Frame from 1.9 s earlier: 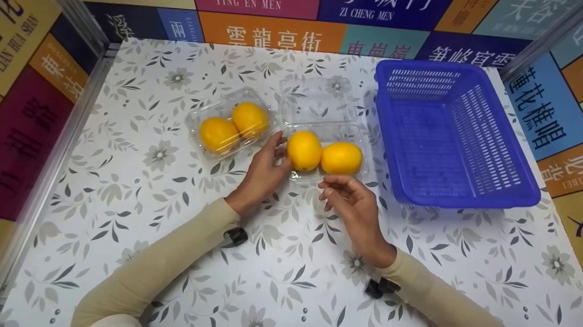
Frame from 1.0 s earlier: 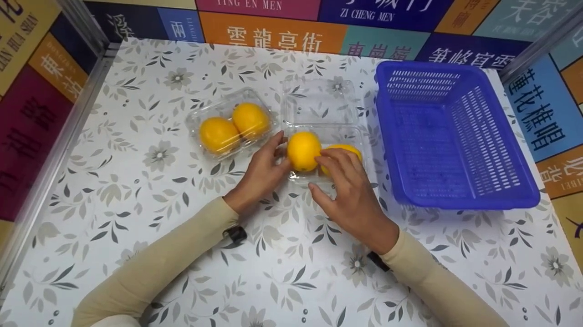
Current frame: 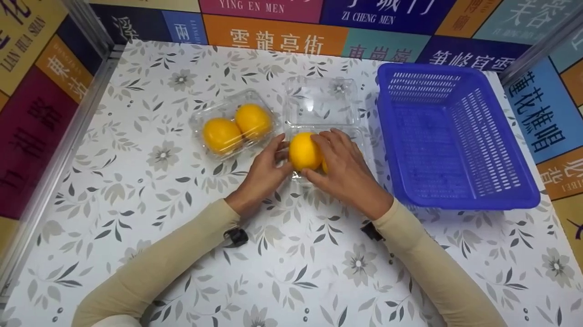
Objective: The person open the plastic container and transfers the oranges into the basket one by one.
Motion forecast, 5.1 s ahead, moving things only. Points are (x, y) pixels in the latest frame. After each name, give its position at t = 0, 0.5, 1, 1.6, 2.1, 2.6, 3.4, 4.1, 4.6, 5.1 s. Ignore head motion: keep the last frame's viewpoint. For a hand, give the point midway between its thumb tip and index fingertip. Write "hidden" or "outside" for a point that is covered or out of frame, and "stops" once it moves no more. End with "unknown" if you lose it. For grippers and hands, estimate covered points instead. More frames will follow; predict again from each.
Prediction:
orange: (305, 152) (305, 151) (305, 151) (305, 151) (306, 150) (308, 142) (320, 147) (354, 145) (373, 128) (405, 111)
right hand: (312, 150) (308, 148) (308, 149) (309, 149) (309, 148) (312, 139) (325, 147) (358, 146) (377, 128) (410, 108)

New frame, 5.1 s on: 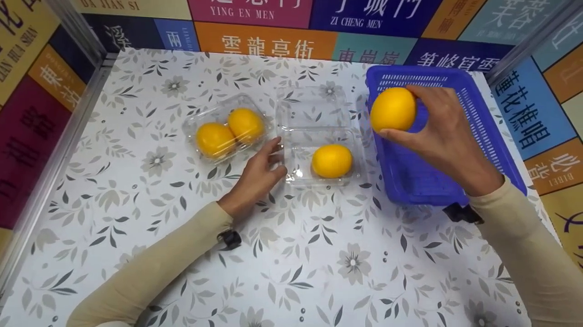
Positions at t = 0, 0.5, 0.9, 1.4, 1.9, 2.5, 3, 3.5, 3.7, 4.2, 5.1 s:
orange: (393, 111) (411, 106) (419, 96) (413, 89) (409, 96) (401, 99) (395, 100) (392, 102) (391, 103) (411, 103) (411, 103)
right hand: (398, 108) (412, 102) (419, 93) (417, 88) (410, 96) (404, 97) (396, 101) (394, 103) (394, 103) (396, 87) (374, 89)

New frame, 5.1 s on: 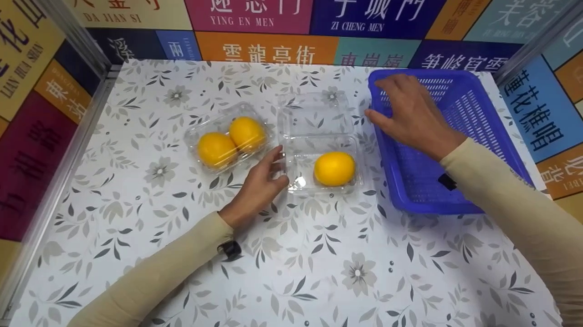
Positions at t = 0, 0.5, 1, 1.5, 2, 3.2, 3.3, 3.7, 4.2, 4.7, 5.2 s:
right hand: (376, 95) (365, 113) (361, 118) (349, 130) (341, 142) (340, 159) stops

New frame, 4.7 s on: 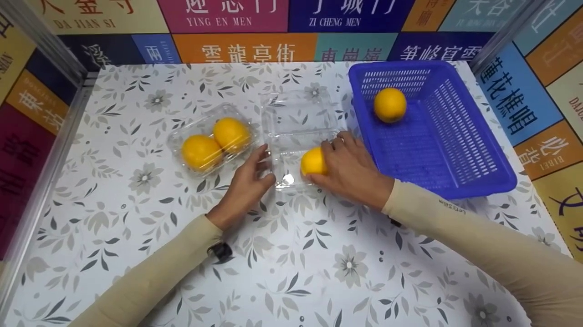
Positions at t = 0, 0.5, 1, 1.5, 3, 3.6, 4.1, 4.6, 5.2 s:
orange: (317, 163) (316, 161) (313, 161) (312, 161) (322, 153) (336, 144) (349, 132) (363, 121) (387, 106)
right hand: (322, 158) (321, 157) (318, 157) (317, 158) (326, 151) (339, 141) (353, 130) (366, 118) (391, 102)

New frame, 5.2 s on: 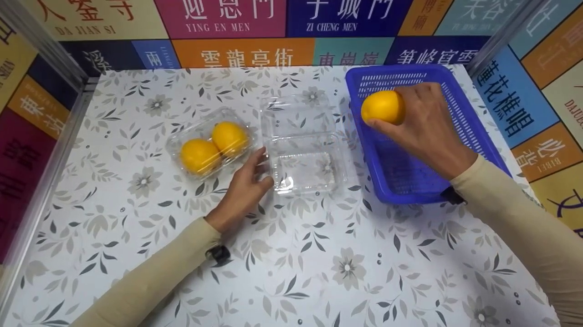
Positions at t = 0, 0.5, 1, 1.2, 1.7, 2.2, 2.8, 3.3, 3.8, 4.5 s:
orange: (383, 109) (398, 101) (408, 92) (410, 91) (417, 85) (421, 87) (422, 91) (420, 99) (418, 104) (416, 109)
right hand: (387, 105) (401, 97) (412, 87) (415, 86) (423, 79) (424, 85) (426, 88) (425, 93) (425, 99) (420, 103)

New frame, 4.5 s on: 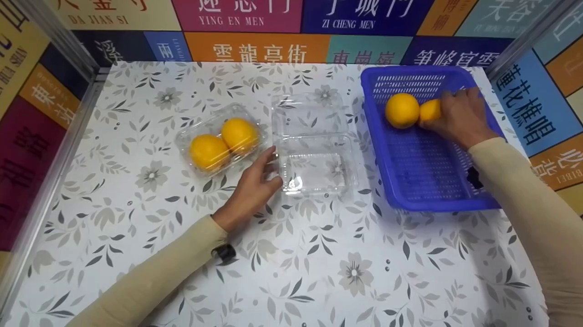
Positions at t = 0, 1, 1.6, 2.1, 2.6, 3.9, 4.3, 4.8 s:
left hand: (283, 158) (283, 157) (284, 156) (281, 151) (280, 150) (263, 143) (256, 132) (255, 132)
right hand: (437, 106) (436, 108) (437, 110) (436, 108) (437, 110) (433, 104) (432, 105) (421, 97)

